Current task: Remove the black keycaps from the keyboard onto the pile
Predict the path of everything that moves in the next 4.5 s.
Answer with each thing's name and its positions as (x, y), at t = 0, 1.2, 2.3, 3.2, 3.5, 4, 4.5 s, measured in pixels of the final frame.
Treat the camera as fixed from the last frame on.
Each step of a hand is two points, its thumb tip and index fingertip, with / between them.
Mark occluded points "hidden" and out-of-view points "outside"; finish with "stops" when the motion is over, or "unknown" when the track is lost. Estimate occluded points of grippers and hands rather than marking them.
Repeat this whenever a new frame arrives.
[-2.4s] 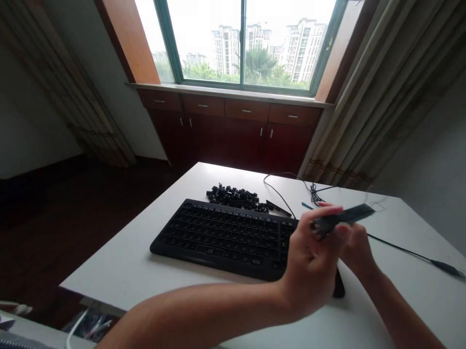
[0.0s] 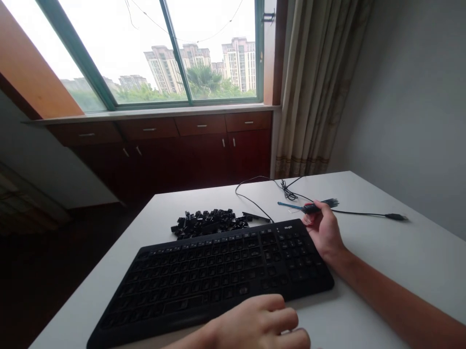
dark keycap puller: (319, 207) (295, 192) (299, 203) (288, 212) (286, 214) (287, 210) (282, 212)
left hand: outside/(299, 347) (311, 340)/(317, 321) (293, 288)/(274, 247) (290, 292)/(275, 248) stops
right hand: (315, 199)/(310, 207) (290, 194)/(284, 194) (294, 195)/(289, 200) (281, 207)/(282, 218) (278, 213)/(276, 220) (280, 205)/(280, 216) (273, 211)/(276, 220)

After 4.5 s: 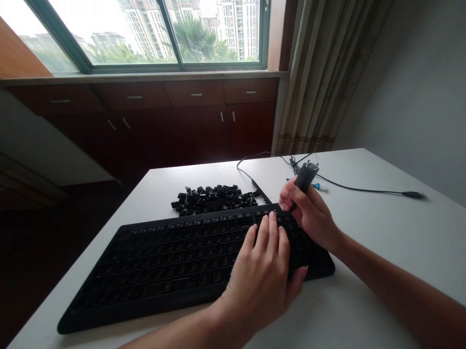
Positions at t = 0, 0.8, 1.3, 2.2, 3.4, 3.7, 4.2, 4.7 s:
dark keycap puller: (301, 186) (286, 182) (279, 196) (279, 195) (313, 178) (321, 172) (313, 176) (312, 175)
black keycap: hidden hidden hidden hidden (282, 206) (269, 209) (247, 216) (231, 193)
left hand: (304, 266)/(285, 228) (306, 266)/(285, 229) (294, 251)/(281, 227) (283, 247)/(272, 210) (289, 244)/(286, 209) (281, 253)/(277, 230) (255, 229)/(259, 222) (239, 199)/(244, 191)
right hand: (290, 185)/(292, 196) (276, 181)/(280, 199) (260, 192)/(275, 209) (261, 198)/(270, 212) (297, 174)/(300, 199) (302, 168)/(309, 192) (297, 173)/(304, 197) (295, 174)/(303, 197)

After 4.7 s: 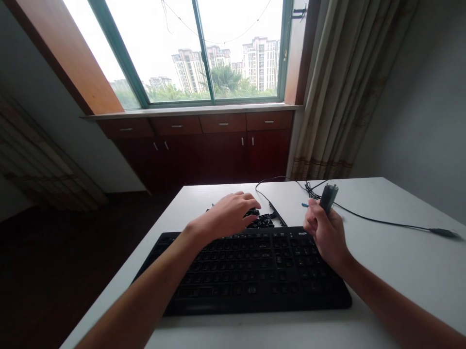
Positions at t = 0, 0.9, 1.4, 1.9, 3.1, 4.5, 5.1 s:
dark keycap puller: (325, 203) (318, 203) (320, 207) (319, 202) (322, 203) (313, 214) (317, 219)
left hand: (259, 218)/(263, 211) (303, 257)/(308, 247) (306, 261)/(313, 251) (309, 259)/(300, 223) (344, 268)/(298, 211) (345, 262)/(302, 208) (340, 256)/(318, 215)
right hand: (310, 200)/(317, 222) (304, 198)/(309, 216) (306, 206)/(310, 229) (308, 199)/(311, 219) (306, 199)/(316, 225) (297, 212)/(304, 230) (298, 216)/(306, 234)

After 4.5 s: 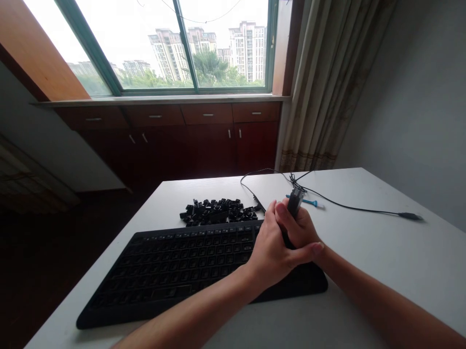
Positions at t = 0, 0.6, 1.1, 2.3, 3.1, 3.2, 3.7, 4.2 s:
dark keycap puller: (293, 206) (297, 210) (296, 207) (308, 192) (308, 192) (310, 190) (309, 186) (316, 194)
black keycap: hidden hidden hidden (268, 222) (220, 203) hidden hidden hidden
left hand: (322, 250)/(284, 200) (317, 245)/(298, 206) (319, 249)/(300, 210) (269, 226)/(276, 225) (228, 206)/(226, 207) (234, 210)/(231, 211) (297, 251)/(291, 227) (296, 258)/(294, 235)
right hand: (278, 204)/(285, 222) (278, 208)/(287, 226) (279, 208)/(285, 227) (293, 188)/(300, 211) (293, 189)/(300, 211) (295, 187)/(300, 209) (297, 181)/(294, 176) (306, 186)/(301, 197)

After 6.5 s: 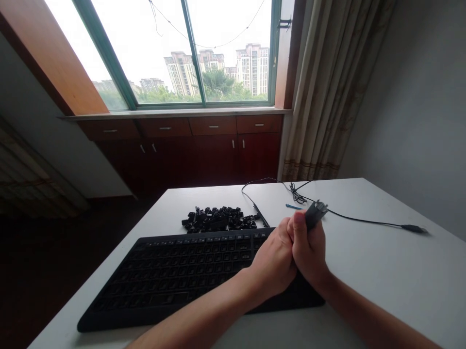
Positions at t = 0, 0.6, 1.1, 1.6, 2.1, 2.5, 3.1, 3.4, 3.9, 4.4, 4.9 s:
dark keycap puller: (312, 218) (336, 200) (325, 202) (323, 202) (320, 203) (322, 205) (314, 202) (307, 203) (306, 207) (320, 217) (325, 219)
black keycap: hidden (280, 239) (246, 215) hidden hidden hidden hidden hidden hidden hidden hidden
left hand: (300, 252)/(305, 221) (286, 246)/(289, 240) (251, 215)/(250, 218) (316, 263)/(310, 224) (313, 257)/(298, 206) (309, 252)/(297, 211) (307, 249)/(303, 219) (301, 244)/(302, 229) (303, 247)/(308, 221) (306, 248)/(315, 219) (307, 247)/(312, 230)
right hand: (294, 215)/(294, 230) (326, 191)/(323, 209) (313, 195)/(314, 216) (312, 196)/(315, 215) (305, 201)/(311, 221) (313, 199)/(317, 213) (302, 201)/(301, 211) (298, 204)/(298, 214) (293, 211)/(295, 216) (306, 216)/(304, 220) (311, 216)/(307, 226)

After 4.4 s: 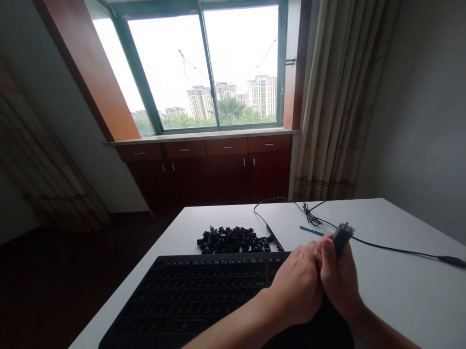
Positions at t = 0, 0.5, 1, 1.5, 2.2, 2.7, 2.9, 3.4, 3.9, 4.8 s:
dark keycap puller: (339, 241) (344, 244) (345, 244) (347, 244) (332, 232) (341, 231) (345, 231) (333, 228) (329, 229) (338, 228)
left hand: (326, 277)/(333, 244) (327, 276)/(331, 256) (324, 275)/(331, 261) (325, 275)/(330, 266) (333, 281)/(333, 251) (322, 276)/(331, 257) (307, 273)/(323, 269) (254, 236)/(256, 235) (247, 232)/(247, 232) (322, 307)/(314, 266)
right hand: (323, 240)/(321, 244) (329, 241)/(325, 251) (329, 241)/(325, 253) (330, 239)/(328, 253) (318, 229)/(319, 242) unknown

